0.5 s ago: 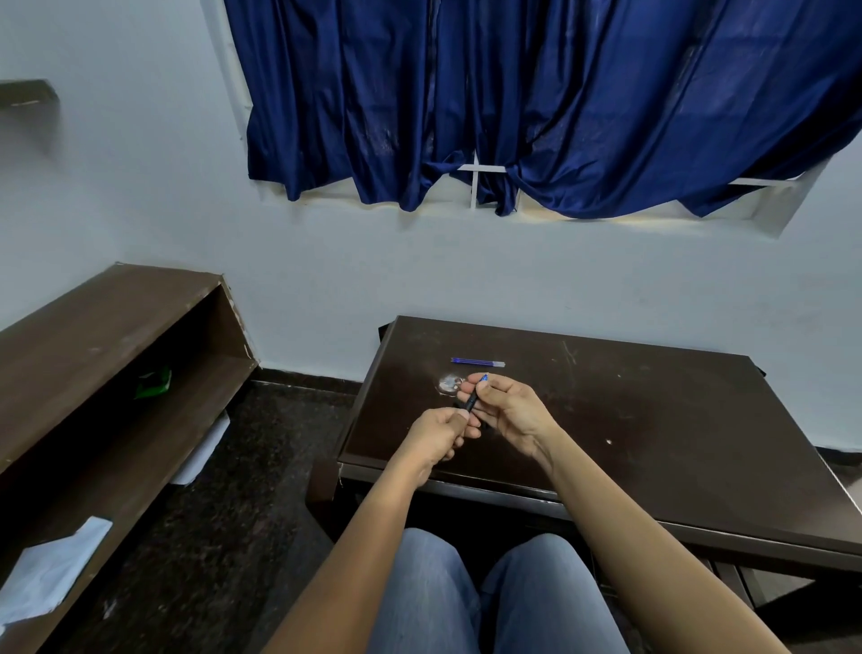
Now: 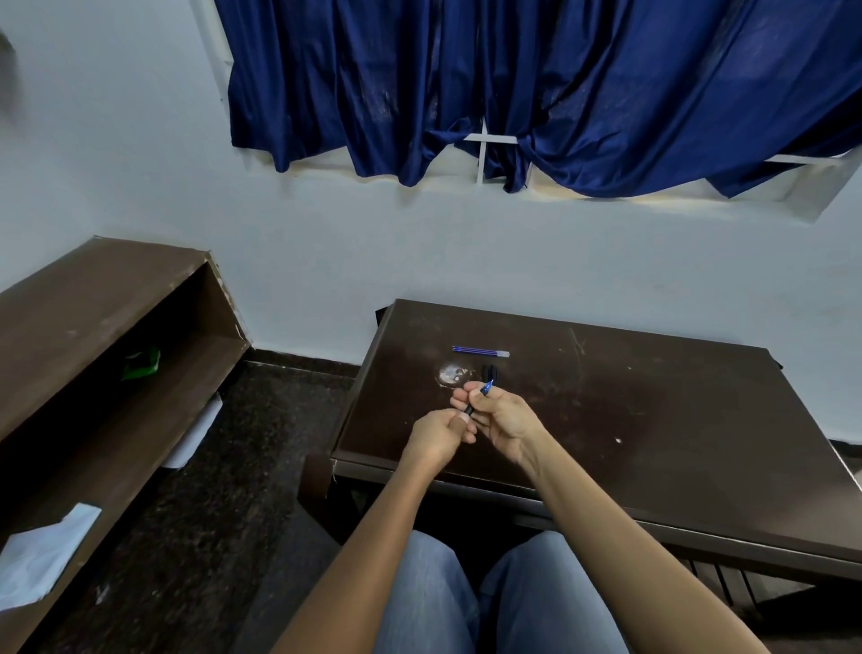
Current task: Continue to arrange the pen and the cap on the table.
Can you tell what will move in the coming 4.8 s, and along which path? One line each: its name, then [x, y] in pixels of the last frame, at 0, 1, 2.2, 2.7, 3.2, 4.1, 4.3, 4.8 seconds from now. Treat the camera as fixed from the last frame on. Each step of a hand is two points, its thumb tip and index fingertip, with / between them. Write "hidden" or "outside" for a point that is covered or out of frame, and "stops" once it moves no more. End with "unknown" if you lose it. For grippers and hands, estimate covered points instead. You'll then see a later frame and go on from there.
dark blue pen: [473, 406] [426, 385] [442, 368] [454, 363] [462, 354] [481, 350] [470, 350] [458, 350]
dark pen cap: hidden hidden [451, 385] [465, 381] [463, 375] [477, 373] [466, 374] [455, 372]
left hand: [462, 414]/[475, 430] [423, 421]/[434, 429] [435, 407]/[445, 412] [451, 401]/[450, 399] [456, 385]/[457, 397] [476, 381]/[471, 376] [464, 381]/[460, 375] [451, 382]/[449, 375]
right hand: [470, 395]/[462, 387] [459, 406]/[452, 390] [445, 387]/[451, 374] [456, 380]/[467, 371] [488, 397]/[495, 381] [488, 398]/[496, 378] [477, 399]/[485, 378] [464, 398]/[472, 378]

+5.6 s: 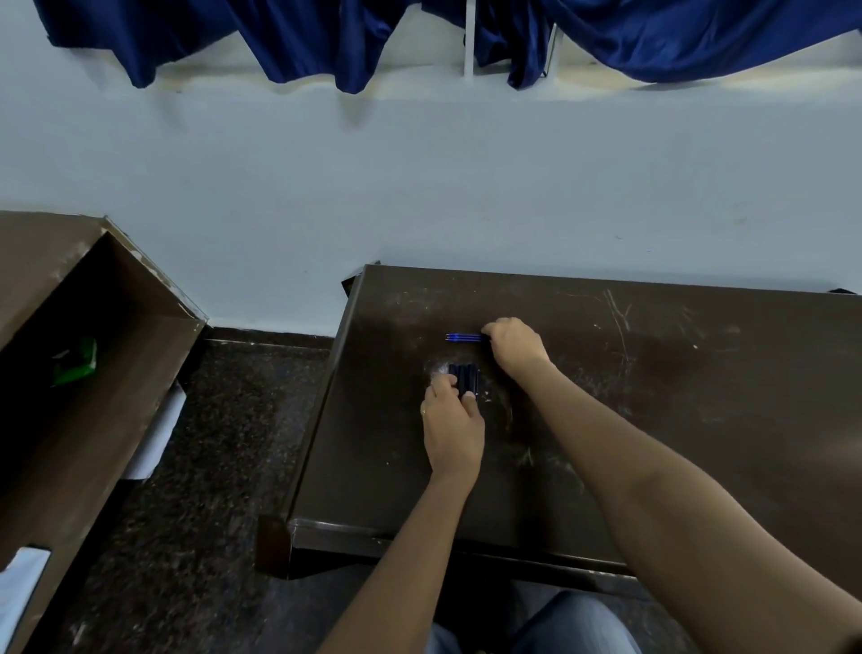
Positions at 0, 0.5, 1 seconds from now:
bunch of blue pen refills: [480, 337] [546, 376] [569, 405]
left hand: [467, 391]/[455, 374] [526, 412]/[519, 383] [560, 433]/[559, 398]
right hand: [500, 339]/[489, 331] [568, 388]/[557, 384] [577, 419]/[573, 418]

